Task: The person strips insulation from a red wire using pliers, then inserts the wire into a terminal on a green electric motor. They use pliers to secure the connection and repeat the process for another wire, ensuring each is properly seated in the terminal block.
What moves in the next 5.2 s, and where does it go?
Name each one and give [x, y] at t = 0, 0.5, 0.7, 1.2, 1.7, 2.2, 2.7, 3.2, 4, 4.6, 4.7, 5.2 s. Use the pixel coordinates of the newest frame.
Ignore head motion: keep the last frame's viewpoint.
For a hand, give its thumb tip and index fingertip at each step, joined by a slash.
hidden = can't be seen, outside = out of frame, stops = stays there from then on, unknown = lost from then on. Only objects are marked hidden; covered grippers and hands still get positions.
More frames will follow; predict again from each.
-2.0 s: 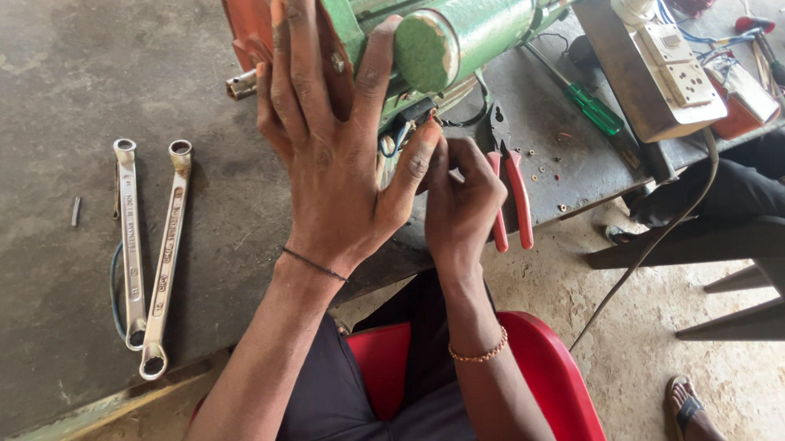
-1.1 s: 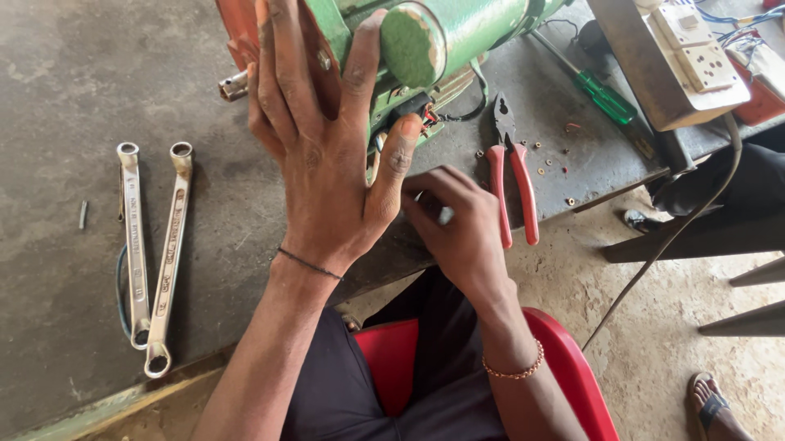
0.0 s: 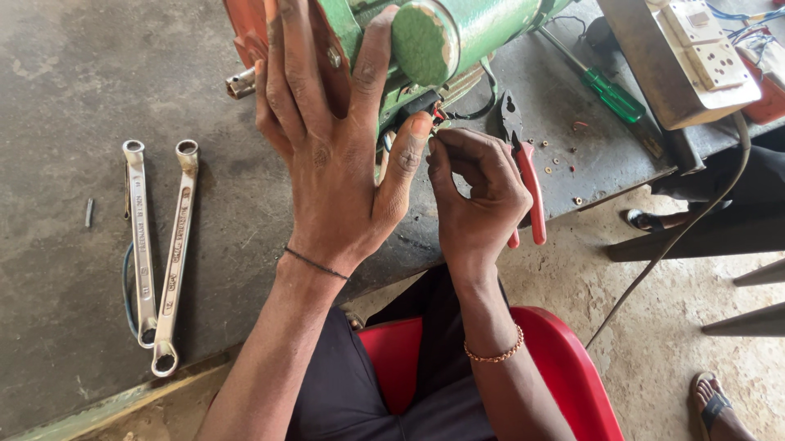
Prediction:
right hand: [431, 149]/[445, 132] [462, 135]/[446, 136] [436, 158]/[428, 144] [436, 154]/[431, 135] [437, 154]/[432, 137] [430, 156]/[426, 142] [437, 129]/[428, 154] [446, 136]/[438, 148] [441, 127]/[426, 155] [438, 132]/[435, 150] [438, 126]/[430, 147] [431, 136]/[434, 147]

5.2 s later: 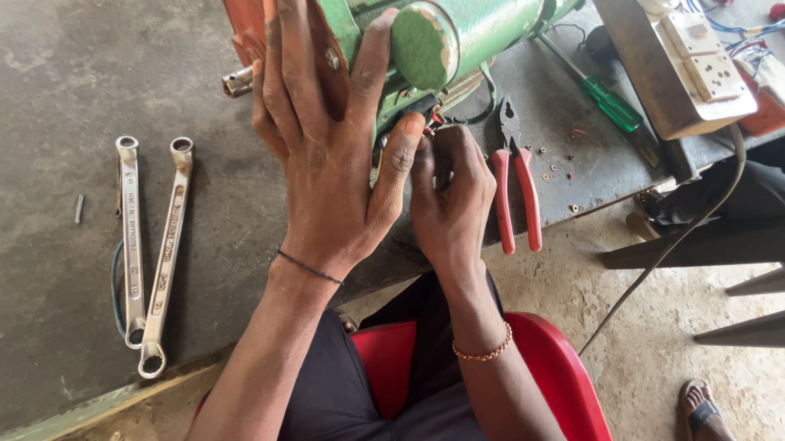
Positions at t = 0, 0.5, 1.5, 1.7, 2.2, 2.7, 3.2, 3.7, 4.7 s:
red-handled pliers: [513, 170] [513, 170] [513, 170] [513, 170] [513, 170] [514, 167] [533, 144] [544, 199] [490, 216]
green electric motor: [392, 47] [392, 43] [393, 46] [391, 46] [391, 51] [390, 53] [386, 50] [381, 65] [384, 60]
left hand: [417, 129]/[383, 31] [414, 127]/[380, 33] [414, 130]/[381, 38] [412, 130]/[378, 37] [413, 129]/[380, 45] [434, 161]/[367, 53] [391, 169]/[376, 87] [394, 158]/[390, 96] [380, 153]/[390, 93]
right hand: [429, 140]/[431, 151] [439, 134]/[424, 147] [433, 133]/[421, 154] [442, 127]/[421, 161] [430, 134]/[424, 148] [494, 211]/[519, 185] [546, 181]/[548, 176] [551, 277]/[533, 217] [518, 291]/[487, 237]

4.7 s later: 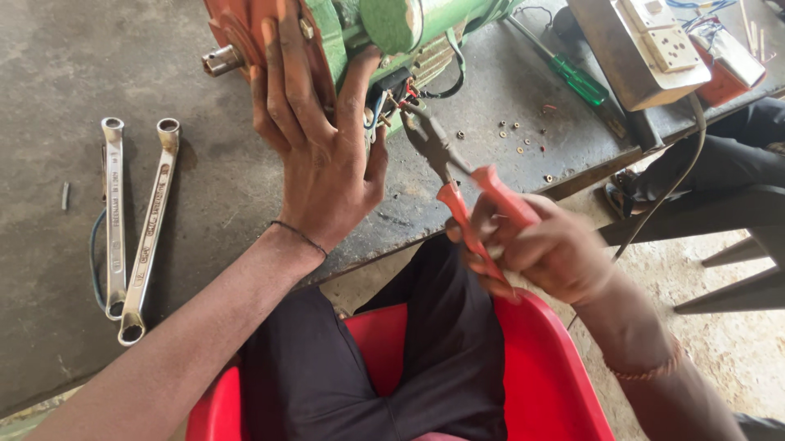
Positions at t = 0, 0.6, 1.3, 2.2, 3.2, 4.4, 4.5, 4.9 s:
red-handled pliers: [469, 186] [471, 178] [463, 171] [465, 172] [489, 196] [471, 184] [461, 189] [487, 180]
left hand: [361, 131]/[366, 67] [378, 132]/[372, 65] [377, 124]/[371, 73] [378, 123]/[373, 70] [377, 122]/[378, 64] [370, 126]/[377, 71] [371, 128]/[376, 68] [370, 134]/[376, 70]
right hand: [498, 254]/[467, 206] [497, 244]/[481, 183] [496, 236]/[473, 175] [500, 234]/[478, 172] [521, 270]/[492, 208] [503, 247]/[466, 172] [510, 264]/[458, 182] [520, 256]/[492, 190]

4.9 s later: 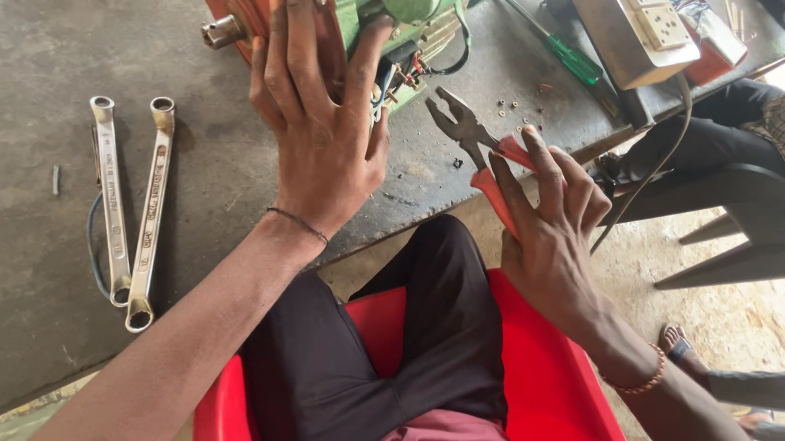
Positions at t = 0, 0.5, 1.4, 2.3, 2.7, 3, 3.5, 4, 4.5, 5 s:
red-handled pliers: [489, 158] [470, 148] [480, 155] [483, 153] [491, 151] [486, 149] [469, 149] [481, 155] [479, 155] [472, 159]
green electric motor: [363, 25] [361, 25] [364, 25] [356, 41] stops
left hand: [372, 113]/[381, 43] [371, 114]/[382, 44] [377, 105]/[389, 37] [493, 251]/[452, 201] [486, 175]/[479, 140] [469, 151]/[480, 129] [454, 140]/[464, 121] [500, 126]/[515, 164] [500, 134]/[520, 154] [485, 126]/[513, 153]
right hand: [523, 233]/[496, 168] [511, 225]/[484, 161] [515, 229]/[482, 166] [519, 226]/[484, 195] [526, 235]/[503, 163] [517, 223]/[493, 153] [508, 216]/[483, 192] [533, 211]/[503, 177] [508, 236]/[530, 154] [554, 244]/[495, 226]

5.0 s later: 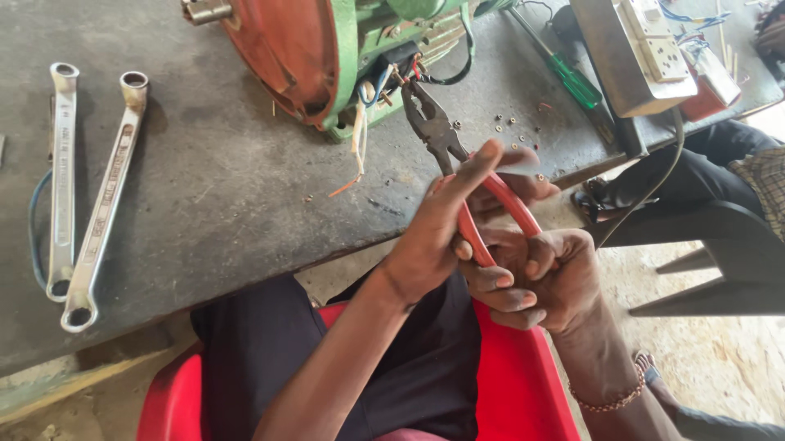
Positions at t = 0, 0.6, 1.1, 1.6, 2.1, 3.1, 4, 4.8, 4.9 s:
red-handled pliers: [462, 174] [473, 172] [461, 171] [470, 159] [465, 174] [473, 172] [418, 274] [369, 327] [368, 327]
left hand: [478, 142]/[505, 172] [499, 139]/[508, 167] [489, 146]/[508, 185] [505, 133]/[513, 164] [479, 202]/[482, 192] [494, 169]/[500, 168] [434, 255]/[431, 244] [381, 301]/[385, 309] [379, 301]/[384, 307]
right hand: [539, 271]/[480, 246] [514, 261]/[540, 184] [528, 257]/[466, 255] [508, 251]/[540, 178] [540, 254]/[470, 246] [510, 264]/[491, 211] [446, 349]/[437, 274] [406, 111]/[409, 119] [406, 112]/[405, 116]

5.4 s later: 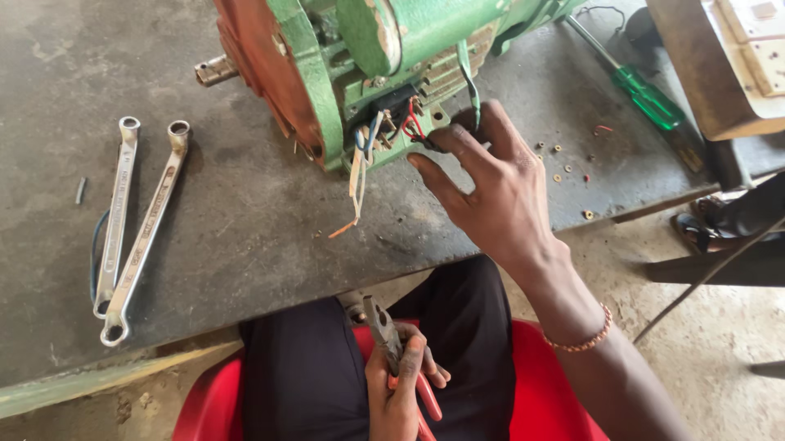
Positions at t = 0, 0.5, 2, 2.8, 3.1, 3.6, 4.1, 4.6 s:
red-handled pliers: [402, 365] [406, 369] [406, 375] [513, 242] [519, 165] [528, 176] stops
red wire with black sleeve: [416, 129] [426, 108] stops
left hand: [414, 338]/[422, 340] [419, 342]/[426, 343] [432, 352]/[428, 354] [399, 256]/[350, 199] [389, 159]/[261, 107] [390, 144]/[259, 98] [380, 149]/[262, 99] [382, 146]/[264, 100]
right hand: [415, 159]/[435, 135] [460, 118]/[457, 124] [503, 168]/[518, 152] [500, 262]/[536, 225] [513, 174]/[531, 144] [390, 144]/[409, 131] [392, 157]/[420, 138] [387, 150]/[390, 130]

